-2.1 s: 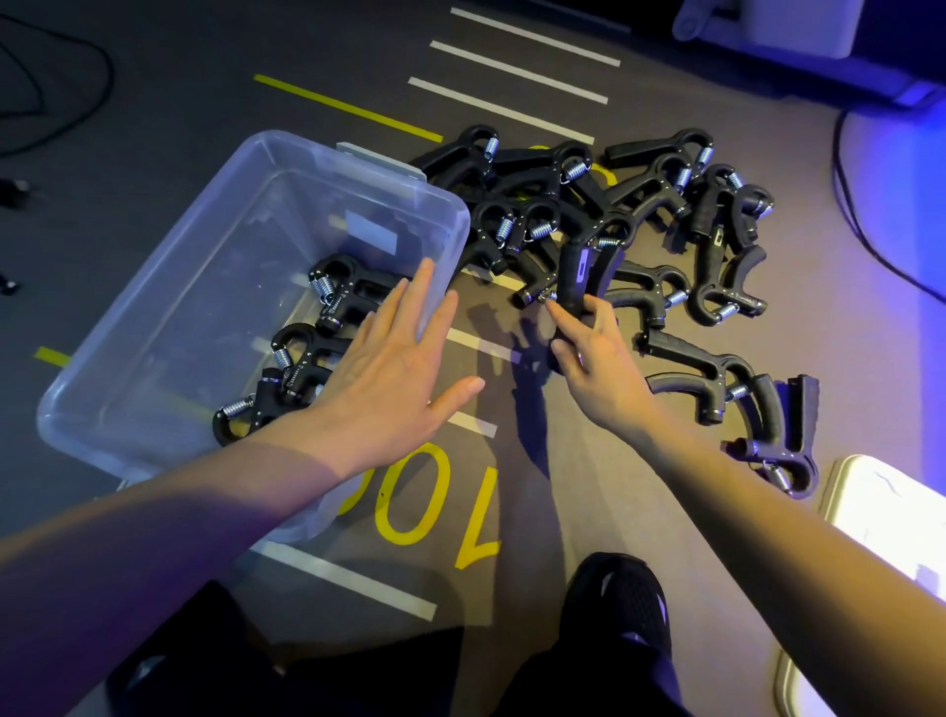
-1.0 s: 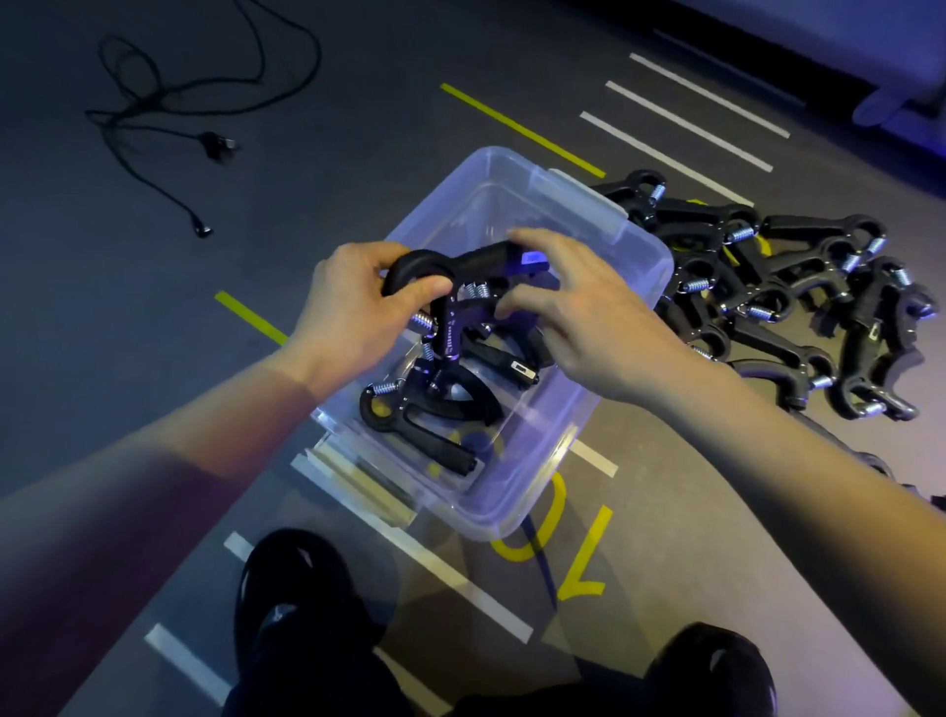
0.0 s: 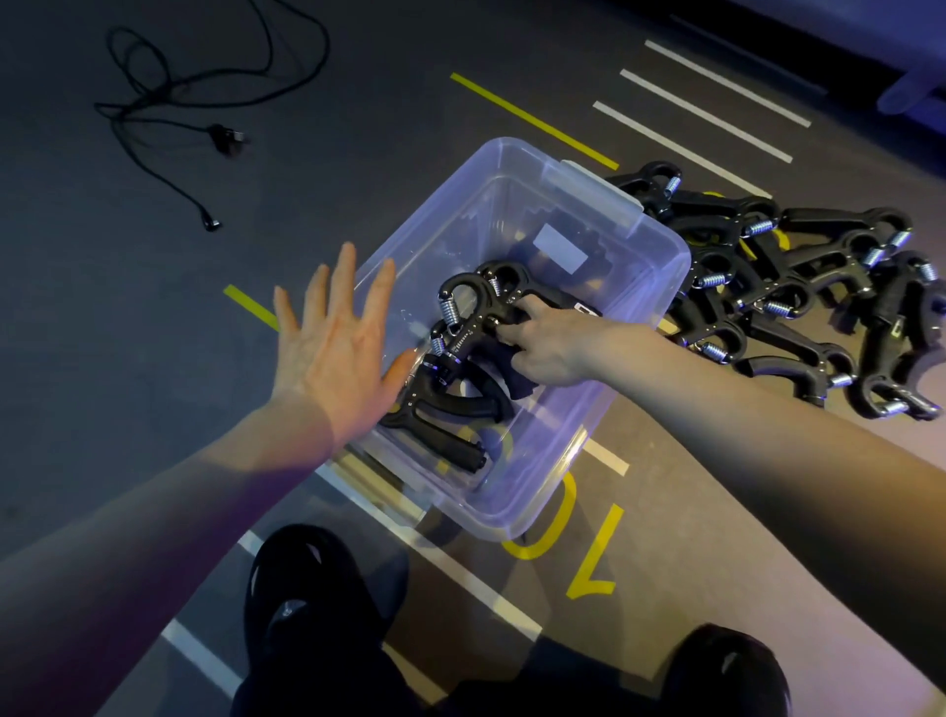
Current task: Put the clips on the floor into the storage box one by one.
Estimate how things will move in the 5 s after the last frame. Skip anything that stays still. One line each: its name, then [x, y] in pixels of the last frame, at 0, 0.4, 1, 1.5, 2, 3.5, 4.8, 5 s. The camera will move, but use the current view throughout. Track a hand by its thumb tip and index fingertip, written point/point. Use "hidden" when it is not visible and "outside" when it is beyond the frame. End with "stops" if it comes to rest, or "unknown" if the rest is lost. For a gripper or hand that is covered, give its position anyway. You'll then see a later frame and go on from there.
black spring hand gripper: outside outside outside outside outside outside [413, 368] [416, 377]
left hand: [408, 343]/[379, 255] [407, 342]/[377, 265] [408, 340]/[377, 262] [451, 328]/[411, 259] [660, 454]/[646, 353] [650, 429]/[626, 324] [379, 313]/[388, 322] [383, 336]/[395, 338]
right hand: [520, 346]/[498, 325] [513, 372]/[496, 334] [488, 409]/[494, 344] [468, 345]/[485, 262] [755, 500]/[796, 460] outside [446, 411]/[452, 392] [433, 433]/[429, 416]

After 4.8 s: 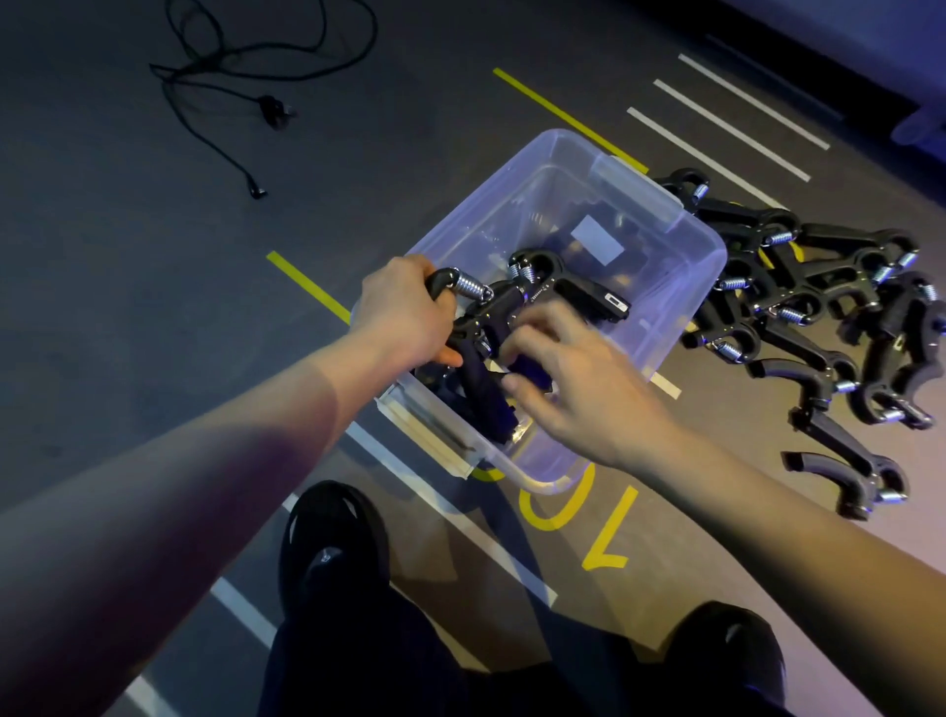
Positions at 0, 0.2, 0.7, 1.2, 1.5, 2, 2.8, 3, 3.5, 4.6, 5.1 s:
black spring hand gripper: [476, 333] [476, 342] [479, 359] [467, 378] [466, 382] [463, 380] [479, 376] stops
black spring hand gripper: [848, 464] [848, 464] [848, 464] [848, 464] [848, 464] [848, 464] [848, 464] [848, 464] [851, 468] [807, 296] [701, 269]
left hand: [445, 280]/[450, 290] [444, 303]/[456, 305] [468, 312]/[447, 269] [455, 313]/[415, 228] [455, 312]/[415, 228] [460, 307]/[421, 221] [702, 420]/[707, 327] [701, 427]/[693, 333] [704, 425]/[690, 331] [737, 389]/[708, 276] [680, 332]/[668, 240]
right hand: [505, 374]/[508, 359] [490, 394]/[484, 380] [490, 390]/[477, 364] [464, 387]/[463, 386] [470, 398]/[469, 401] [468, 394]/[473, 389] [811, 453]/[836, 428] [842, 498]/[858, 482] [858, 512]/[838, 504] [943, 346]/[928, 325] [802, 286]/[801, 263]

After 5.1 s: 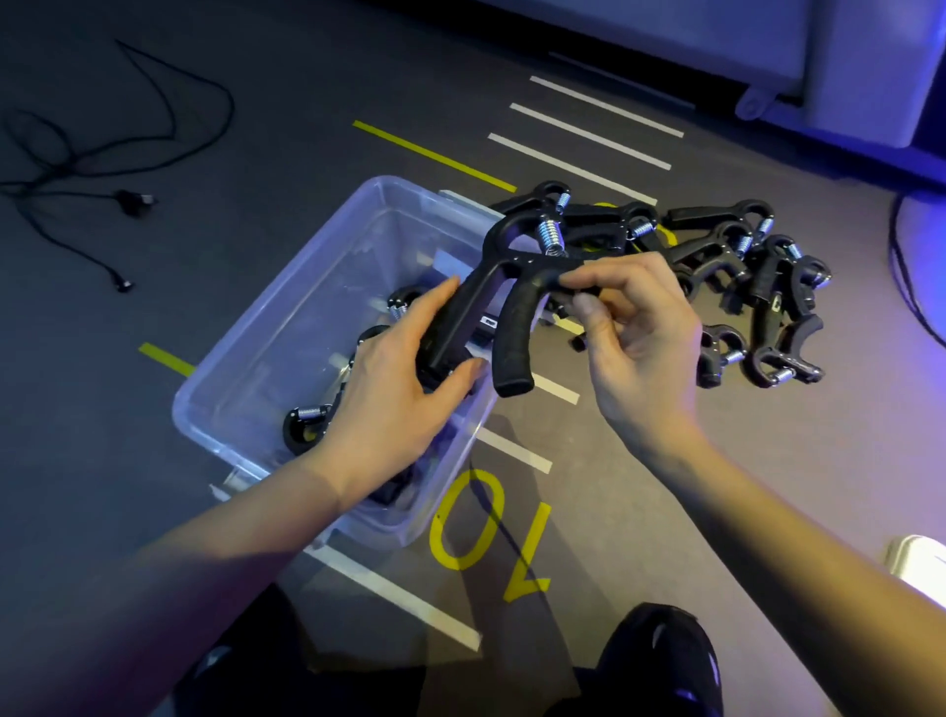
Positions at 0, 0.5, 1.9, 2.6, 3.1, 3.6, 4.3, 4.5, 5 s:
black spring hand gripper: [506, 288] [380, 283] [418, 310] [423, 312] [433, 300] stops
black spring hand gripper: [709, 352] [709, 352] [709, 352] [709, 352] [709, 352] [709, 352] [699, 347] [707, 314] [511, 230]
left hand: [480, 357]/[452, 270] [362, 335]/[353, 320] [337, 371]/[278, 296] [340, 365]/[279, 290] [515, 370]/[477, 279] [543, 394]/[503, 302] [530, 400]/[492, 312] [526, 405]/[485, 313] [419, 345]/[362, 269]
right hand: [581, 290]/[562, 272] [389, 312]/[380, 268] [445, 356]/[436, 330] [403, 348]/[422, 327] [616, 323]/[639, 295] [681, 346]/[687, 341] [687, 367]/[691, 359] [699, 353]/[706, 315] [534, 289]/[515, 240]

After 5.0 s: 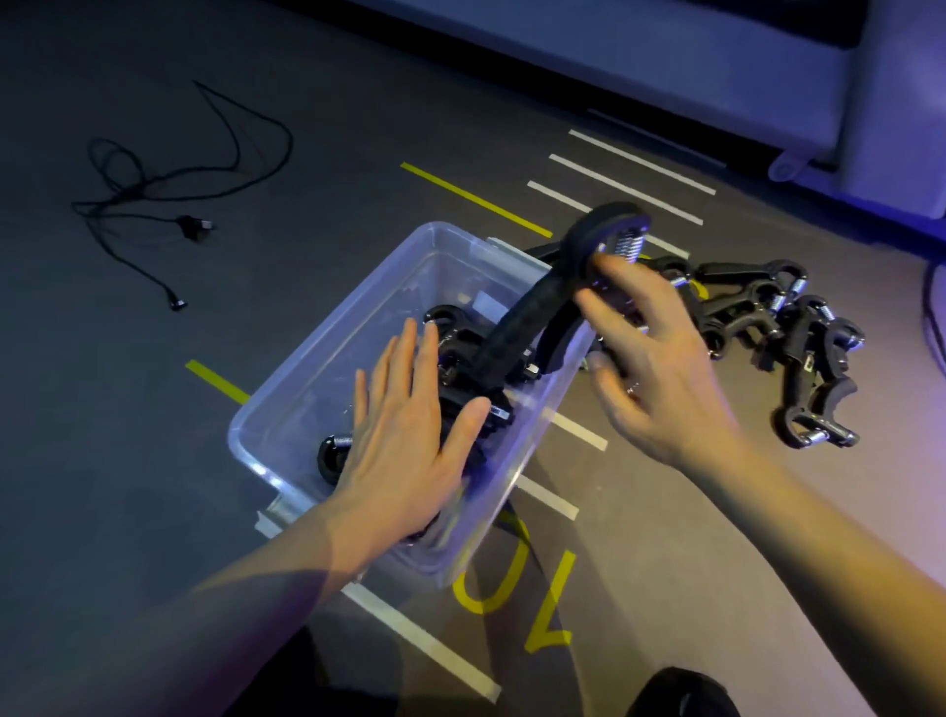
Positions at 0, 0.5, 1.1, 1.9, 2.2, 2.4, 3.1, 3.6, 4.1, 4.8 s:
black spring hand gripper: [569, 288] [396, 401] [391, 398] [422, 390] [424, 395] [428, 393] [424, 393] stops
left hand: [478, 393]/[423, 314] [407, 417]/[403, 416] [403, 387]/[392, 403] [389, 420]/[338, 346] [389, 419]/[340, 345] [389, 419]/[340, 345] [387, 417]/[340, 346] [419, 395]/[366, 327] [559, 415]/[530, 330] [584, 405]/[571, 325]
right hand: [587, 345]/[570, 296] [412, 429]/[405, 401] [410, 459]/[376, 441] [454, 409]/[439, 394] [469, 441]/[450, 407] [464, 444]/[446, 401] [460, 433]/[445, 403] [437, 400]/[442, 358] [614, 344]/[648, 314] [579, 355]/[587, 323]

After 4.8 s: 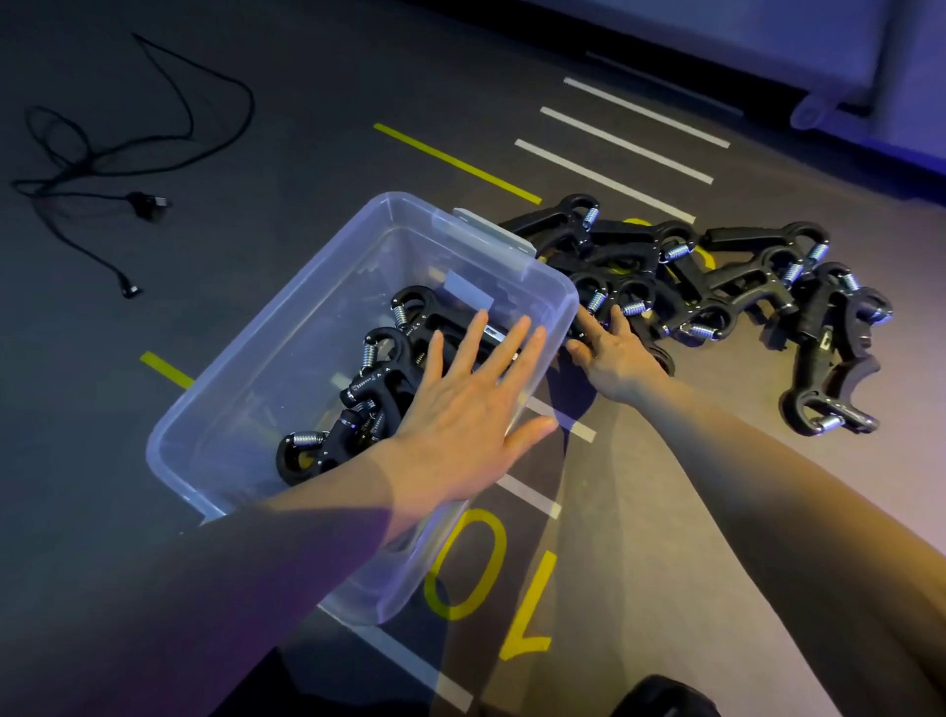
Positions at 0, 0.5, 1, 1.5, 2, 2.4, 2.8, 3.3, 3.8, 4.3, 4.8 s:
black spring hand gripper: [588, 299] [591, 305] [603, 308] [598, 220] [284, 376] [290, 489] [315, 490] [340, 475] [344, 473] [359, 484] [331, 445]
left hand: [555, 408]/[540, 313] [547, 415]/[531, 318] [540, 421]/[520, 323] [522, 386]/[470, 266] [357, 363]/[227, 232] [295, 445]/[241, 346] [282, 443]/[241, 350] [282, 436]/[253, 350] [283, 436]/[250, 346] [307, 421]/[256, 337] [518, 406]/[474, 292]
right hand: [565, 338]/[576, 302] [579, 330]/[597, 316] [623, 327]/[627, 291] [634, 251]/[629, 198] [349, 360]/[317, 324] [279, 454]/[289, 475] [287, 457]/[306, 461] [295, 508]/[331, 476] [320, 512]/[332, 473] [335, 497]/[329, 469] [570, 326]/[599, 271]

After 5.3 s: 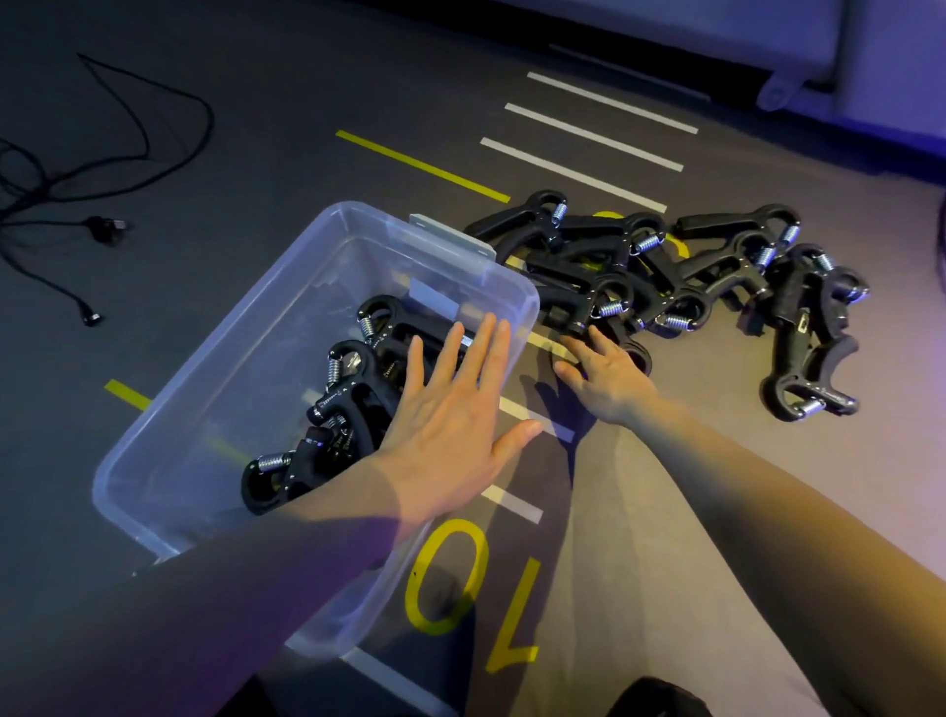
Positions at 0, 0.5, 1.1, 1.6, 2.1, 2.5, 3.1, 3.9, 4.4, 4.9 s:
black spring hand gripper: [613, 352] [601, 368] [596, 411] stops
black spring hand gripper: [579, 296] [579, 296] [594, 332] [608, 349] [636, 309] [487, 293] [332, 365] [355, 328] [385, 321] [382, 330]
left hand: [539, 406]/[498, 306] [524, 405]/[502, 309] [519, 420]/[490, 321] [520, 420]/[490, 320] [513, 397]/[463, 286] [452, 389]/[375, 256] [298, 375]/[298, 339] [293, 392]/[236, 315] [283, 409]/[214, 328] [285, 398]/[210, 319]
right hand: [555, 363]/[563, 334] [588, 374]/[587, 372] [596, 380]/[595, 372] [601, 397]/[584, 377] [670, 267]/[664, 256] [461, 243]/[480, 192] [279, 353]/[277, 308] [355, 391]/[366, 383] [373, 383]/[389, 351] [368, 386]/[380, 339]

